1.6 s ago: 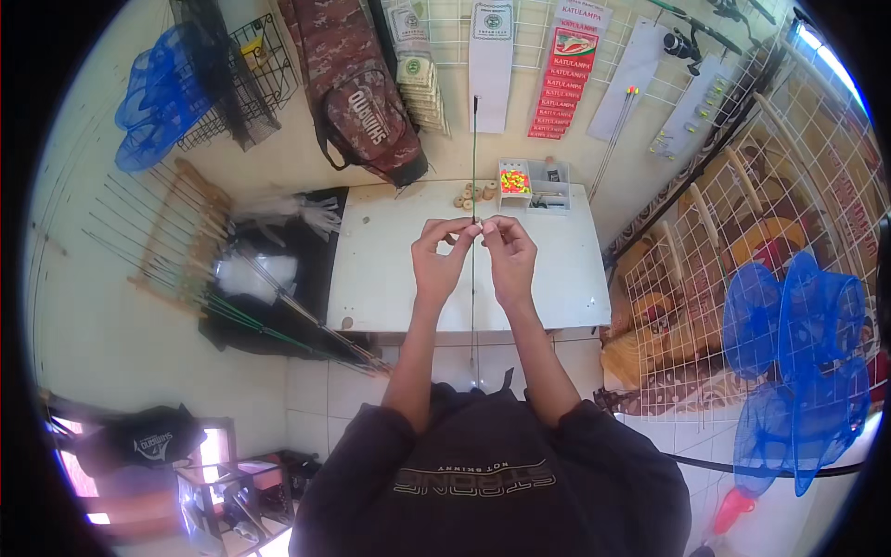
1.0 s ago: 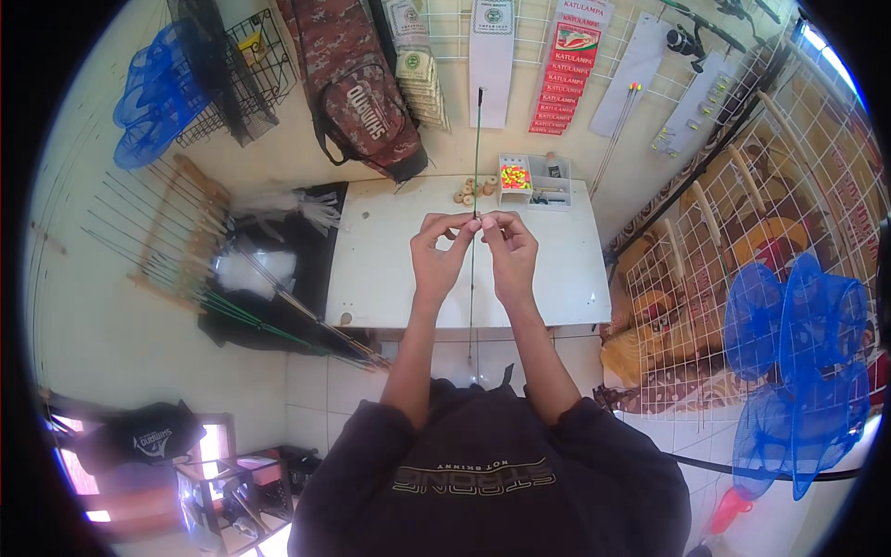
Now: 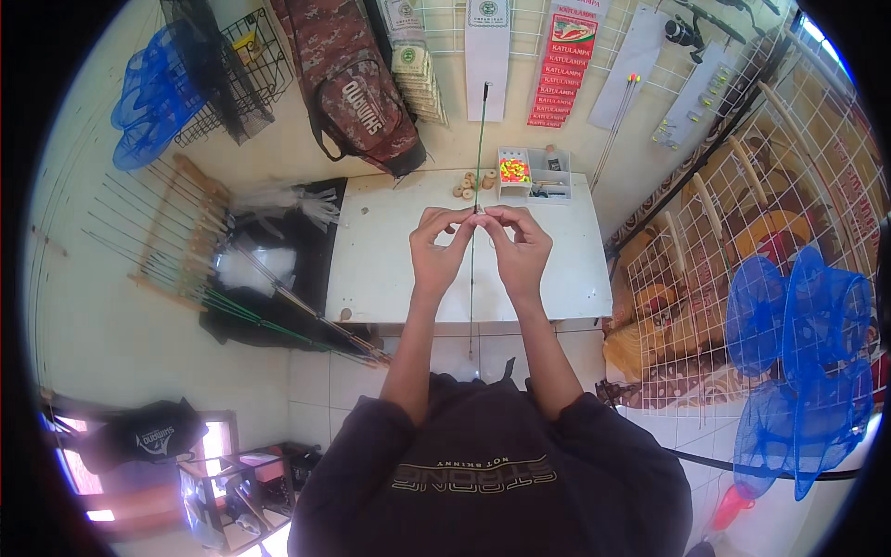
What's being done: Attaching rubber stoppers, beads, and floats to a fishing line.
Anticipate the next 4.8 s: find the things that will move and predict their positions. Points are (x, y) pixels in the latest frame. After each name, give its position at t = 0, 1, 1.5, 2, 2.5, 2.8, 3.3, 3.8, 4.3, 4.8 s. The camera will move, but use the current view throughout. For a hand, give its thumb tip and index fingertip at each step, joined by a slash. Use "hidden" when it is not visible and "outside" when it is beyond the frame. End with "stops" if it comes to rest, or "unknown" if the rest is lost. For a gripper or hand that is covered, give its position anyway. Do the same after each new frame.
thin green fishing rod: (473, 251) (466, 246) (471, 237) (473, 232) (469, 223) (470, 221) (470, 222) (479, 222) (480, 226) (470, 239)
left hand: (475, 223)/(474, 211) (465, 210)/(463, 204) (466, 208)/(464, 198) (474, 251)/(474, 248) (470, 227)/(468, 223) (471, 222)/(470, 219) (470, 224)/(469, 221) (479, 234)/(479, 231) (479, 248)/(482, 244) (468, 207)/(468, 194)
right hand: (482, 220)/(487, 211) (480, 219)/(479, 210) (467, 236)/(464, 231) (470, 214)/(464, 208) (475, 244)/(476, 217) (469, 245)/(480, 212) (476, 231)/(478, 224) (485, 217)/(485, 208) (480, 206)/(481, 198) (472, 226)/(468, 220)

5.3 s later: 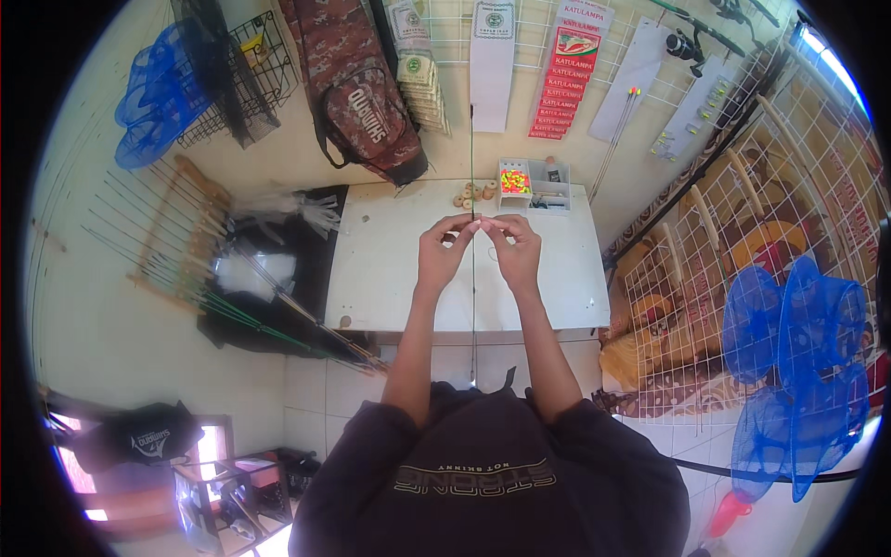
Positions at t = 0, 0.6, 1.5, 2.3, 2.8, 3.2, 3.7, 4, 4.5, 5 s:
thin green fishing rod: (473, 258) (476, 260) (477, 260) (476, 266) (474, 285) (470, 289) (458, 280) (457, 275) stops
left hand: (474, 226)/(474, 218) (483, 236)/(480, 224) (488, 237)/(487, 232) (486, 250)/(487, 246) (485, 265)/(486, 262) (481, 270)/(482, 266) (464, 253)/(465, 247) (464, 248)/(459, 244) stops
right hand: (486, 225)/(485, 218) (484, 226)/(482, 216) (518, 204)/(535, 191) (504, 219)/(501, 210) (514, 231)/(512, 222) (514, 229)/(514, 219) (478, 250)/(478, 245) (528, 228)/(529, 221) (471, 255)/(472, 248) (476, 252)/(474, 245)

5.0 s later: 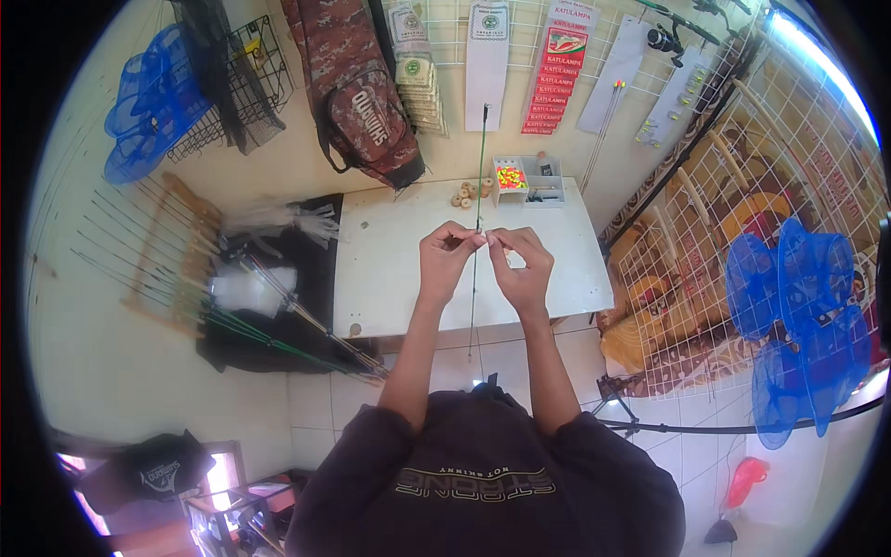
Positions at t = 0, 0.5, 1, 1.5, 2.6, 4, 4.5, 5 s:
right hand: (494, 242)/(494, 235) (493, 236)/(493, 227) (492, 237)/(491, 229) (488, 238)/(487, 230) (472, 229)/(470, 219) (473, 218)/(478, 219) (485, 214)/(484, 207) (501, 204)/(498, 197)

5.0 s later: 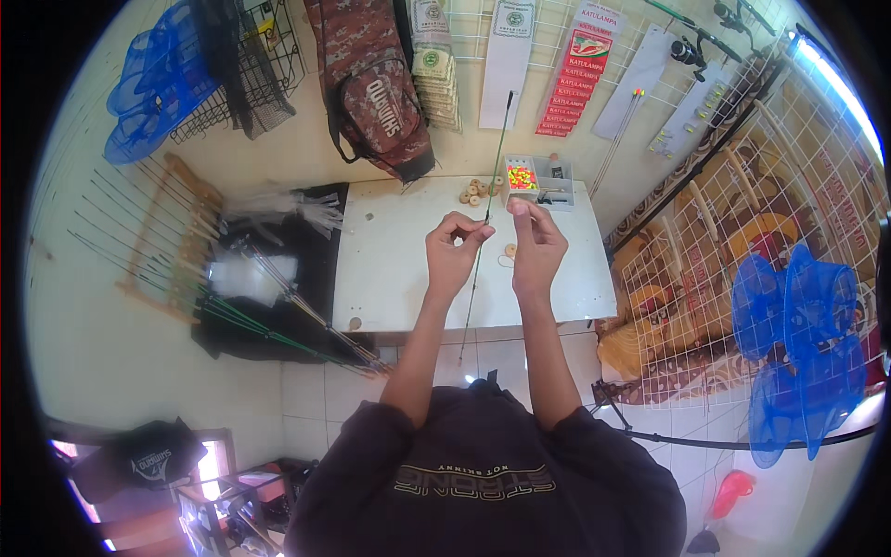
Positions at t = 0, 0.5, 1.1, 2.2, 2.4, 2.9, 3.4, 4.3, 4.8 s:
thin green fishing rod: (479, 258) (478, 261) (481, 259) (475, 282) (473, 283) stops
left hand: (489, 230)/(480, 232) (485, 236)/(476, 239) (489, 239)/(480, 241) (470, 213)/(470, 203) (473, 215)/(472, 208) (476, 228)/(475, 223) (473, 237)/(472, 228) (476, 229)/(476, 219) (475, 229)/(471, 221)
right hand: (517, 209)/(514, 201) (521, 200)/(515, 196) (495, 196)/(494, 192) (477, 232)/(478, 231) (477, 236)/(475, 236) (485, 236)/(483, 236) (489, 238)/(488, 232) (488, 233)/(490, 224) (488, 231)/(490, 222)

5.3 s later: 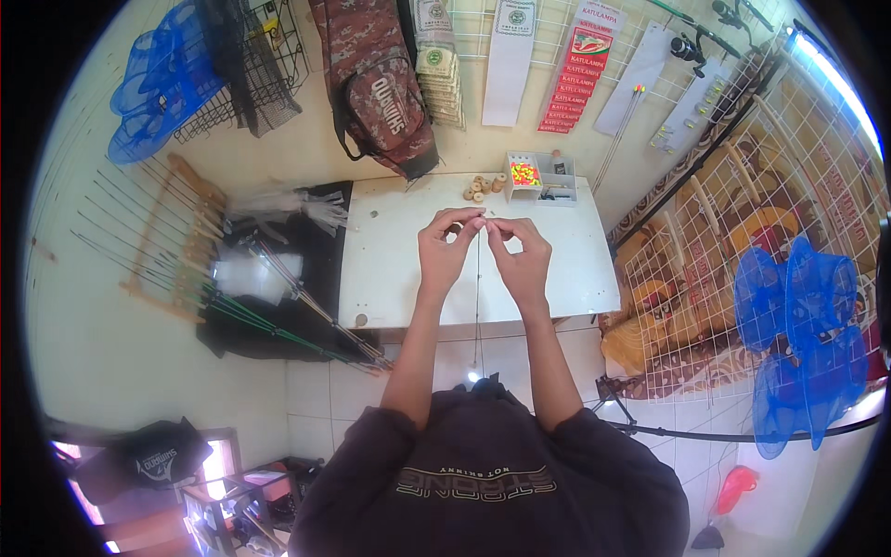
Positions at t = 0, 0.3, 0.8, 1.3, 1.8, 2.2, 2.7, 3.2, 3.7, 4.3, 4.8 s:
right hand: (491, 229)/(493, 222) (491, 228)/(493, 220) (490, 231)/(492, 224) (491, 230)/(493, 224) (490, 230)/(492, 223) (491, 226)/(492, 218) (491, 223)/(494, 209) (497, 214)/(498, 209) (514, 206)/(516, 204) (504, 220)/(510, 198) (503, 218)/(503, 212)

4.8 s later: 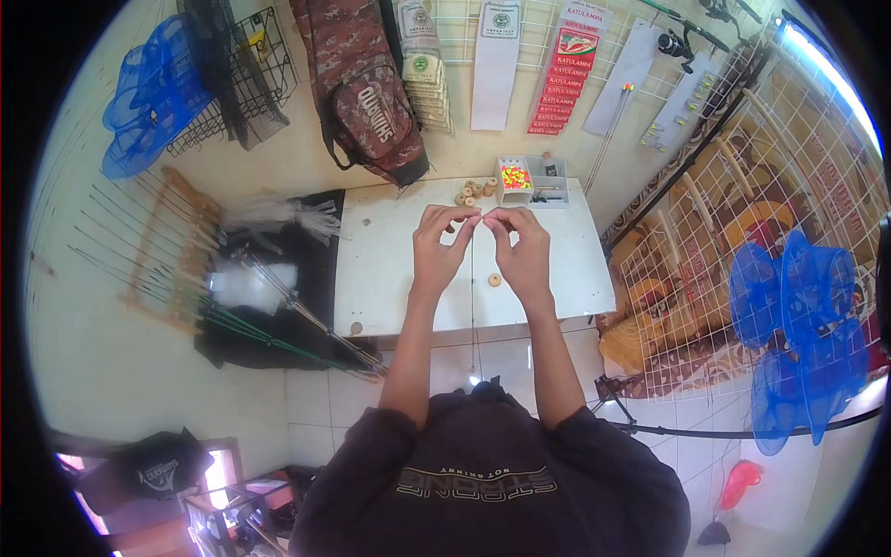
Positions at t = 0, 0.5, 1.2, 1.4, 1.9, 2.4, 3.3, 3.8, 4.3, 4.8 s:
left hand: (474, 222)/(475, 213) (471, 224)/(471, 208) (466, 239)/(463, 221) (466, 244)/(464, 227) (464, 255)/(462, 238) (458, 262)/(452, 241) (502, 305)/(496, 302) (513, 335)/(510, 323) (502, 317)/(489, 297) (493, 307)/(485, 286)
right hand: (491, 223)/(491, 218) (485, 231)/(485, 219) (479, 246)/(478, 235) (478, 253)/(477, 241) (474, 267)/(472, 254) (476, 270)/(474, 256) (529, 297)/(524, 287) (547, 323)/(541, 314) (525, 309)/(520, 302) (503, 303)/(501, 287)

